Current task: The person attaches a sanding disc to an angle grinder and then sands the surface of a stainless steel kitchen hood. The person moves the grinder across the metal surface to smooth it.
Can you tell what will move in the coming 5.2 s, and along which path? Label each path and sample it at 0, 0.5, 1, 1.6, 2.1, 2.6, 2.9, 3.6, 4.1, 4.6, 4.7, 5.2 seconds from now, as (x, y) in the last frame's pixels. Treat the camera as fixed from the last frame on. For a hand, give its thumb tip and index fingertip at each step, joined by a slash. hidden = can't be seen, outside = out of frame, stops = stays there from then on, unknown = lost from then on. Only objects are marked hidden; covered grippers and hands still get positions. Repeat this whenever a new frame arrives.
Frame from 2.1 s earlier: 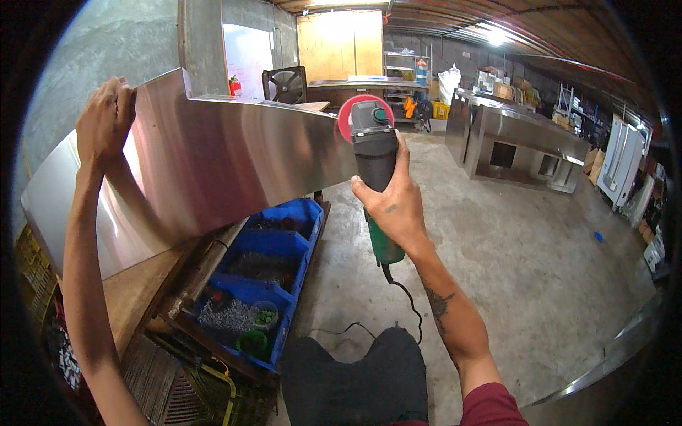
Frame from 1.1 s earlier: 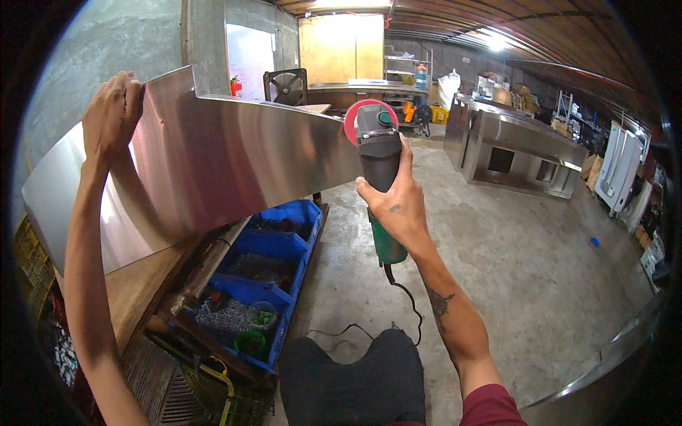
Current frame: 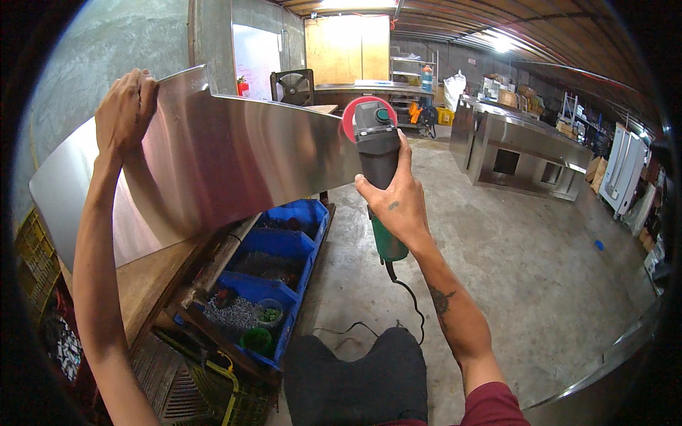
green and black angle grinder with red sanding disc: (379, 170) (359, 162) (375, 165) (359, 161) (365, 164) (349, 160) (372, 166) (327, 151) (358, 159) (316, 151) (320, 150) (341, 152)
left hand: (149, 76)/(138, 89) (149, 69)/(137, 85) (147, 73)/(136, 85) (157, 69)/(144, 83) (156, 72)/(144, 84) (166, 67)/(152, 81) (164, 70)/(152, 82) (164, 65)/(152, 80) (164, 65)/(151, 81) (169, 58)/(153, 80) (169, 57)/(154, 80) (171, 56)/(155, 75)
right hand: (360, 180)/(401, 130) (342, 175)/(388, 110) (353, 177)/(396, 122) (339, 176)/(382, 105) (345, 177)/(386, 115) (330, 178)/(372, 101) (348, 179)/(390, 112) (308, 171)/(350, 88) (336, 174)/(377, 102) (293, 172)/(336, 81) (299, 172)/(342, 85) (317, 170)/(360, 88)

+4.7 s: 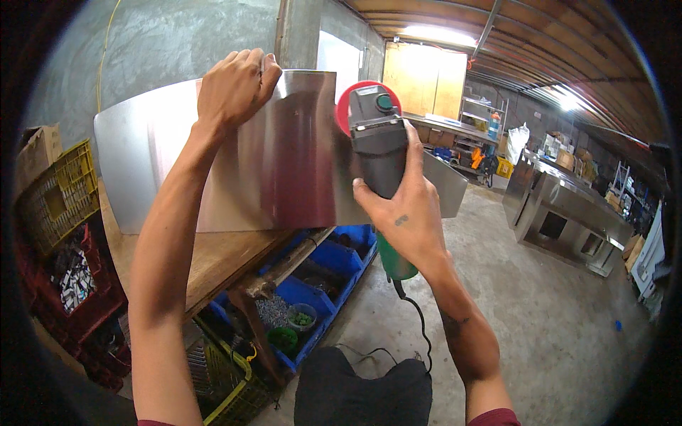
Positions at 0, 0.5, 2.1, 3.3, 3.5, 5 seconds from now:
green and black angle grinder with red sanding disc: (384, 173) (400, 178) (391, 149) (387, 143) (390, 167) (383, 165)
left hand: (273, 61)/(254, 75) (274, 61)/(255, 71) (278, 53)/(258, 63) stops
right hand: (363, 186)/(411, 123) (378, 188)/(425, 129) (364, 152)/(421, 92) (357, 145)/(404, 96) (365, 171)/(413, 110) (358, 170)/(406, 111)

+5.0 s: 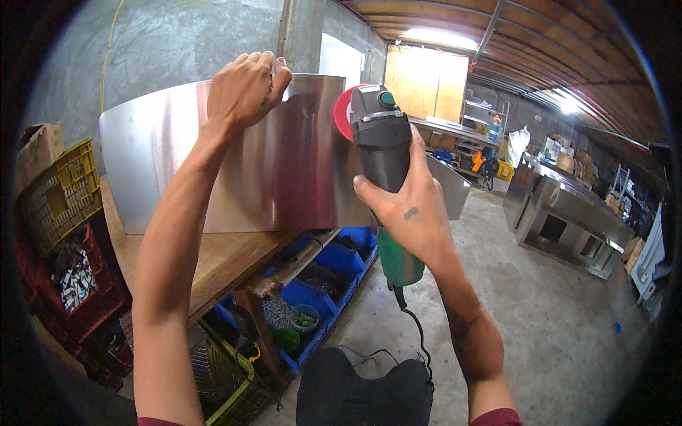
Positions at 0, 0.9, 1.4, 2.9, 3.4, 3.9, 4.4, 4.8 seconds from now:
green and black angle grinder with red sanding disc: (387, 176) (391, 186) (385, 148) (385, 188) (382, 159) (389, 186) (382, 172) (383, 177)
right hand: (364, 181)/(409, 125) (369, 193)/(415, 135) (360, 147)/(411, 95) (360, 191)/(405, 136) (353, 155)/(387, 120) (360, 184)/(386, 150) (353, 170)/(389, 129) (356, 176)/(390, 135)

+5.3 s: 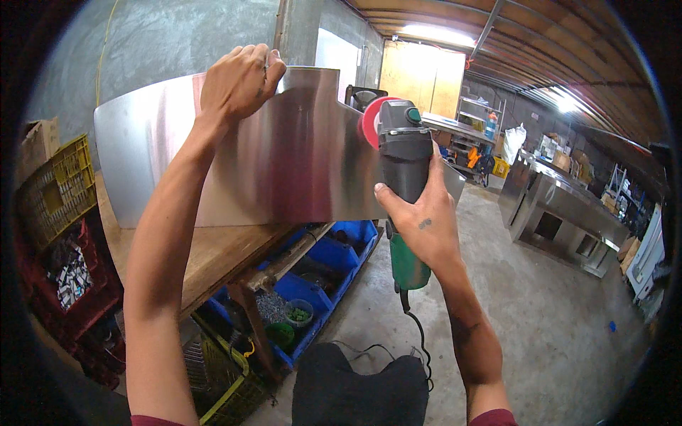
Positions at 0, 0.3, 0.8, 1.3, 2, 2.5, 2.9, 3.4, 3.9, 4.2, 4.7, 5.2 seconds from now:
green and black angle grinder with red sanding disc: (406, 185) (387, 172) (441, 217) (499, 199) (532, 156) (506, 191) (504, 187) (503, 190) (502, 190) (500, 189) (500, 192) (501, 186)
left hand: (277, 56)/(258, 68) (275, 55)/(257, 66) (273, 68)/(260, 72) (240, 75)/(226, 83) (247, 131)/(248, 112) (235, 140)/(257, 106) (233, 140)/(254, 107) (232, 137)/(255, 105) (230, 139)/(257, 104) (234, 138)/(257, 104) stops
right hand: (382, 187)/(424, 144) (363, 175)/(414, 124) (423, 219)/(456, 186) (487, 198)/(496, 199) (525, 147)/(523, 168) (492, 189)/(506, 198) (492, 185)/(507, 193) (491, 189)/(505, 196) (490, 187)/(505, 197) (489, 186)/(504, 195) (488, 189)/(503, 199) (488, 184)/(504, 192)

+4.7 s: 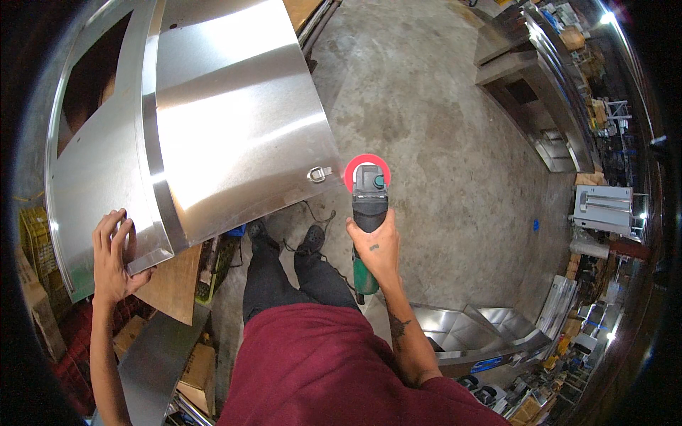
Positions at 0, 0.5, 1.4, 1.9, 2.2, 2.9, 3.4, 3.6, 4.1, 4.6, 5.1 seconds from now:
green and black angle grinder with red sanding disc: (369, 215) (372, 211) (362, 216) (356, 218) (362, 217) (348, 221) (344, 225) (353, 221) (348, 224) (335, 230) (331, 230)
right hand: (349, 221)/(371, 216) (353, 215)/(376, 212) (343, 222)/(366, 217) (337, 225)/(361, 219) (342, 223)/(365, 218) (328, 230)/(354, 224) (324, 233)/(349, 227) (333, 227)/(357, 223) (327, 232)/(355, 223) (316, 239)/(344, 228) (313, 241)/(340, 229)

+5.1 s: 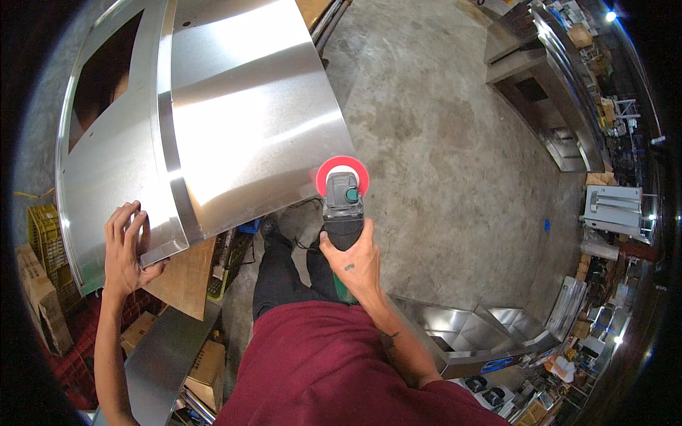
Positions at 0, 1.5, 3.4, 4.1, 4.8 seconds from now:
green and black angle grinder with red sanding disc: (343, 225) (346, 225) (312, 243) (317, 240) (309, 244)
right hand: (325, 235)/(353, 224) (326, 236)/(354, 223) (295, 256)/(326, 237) (293, 251)/(328, 234) (285, 256)/(321, 235)

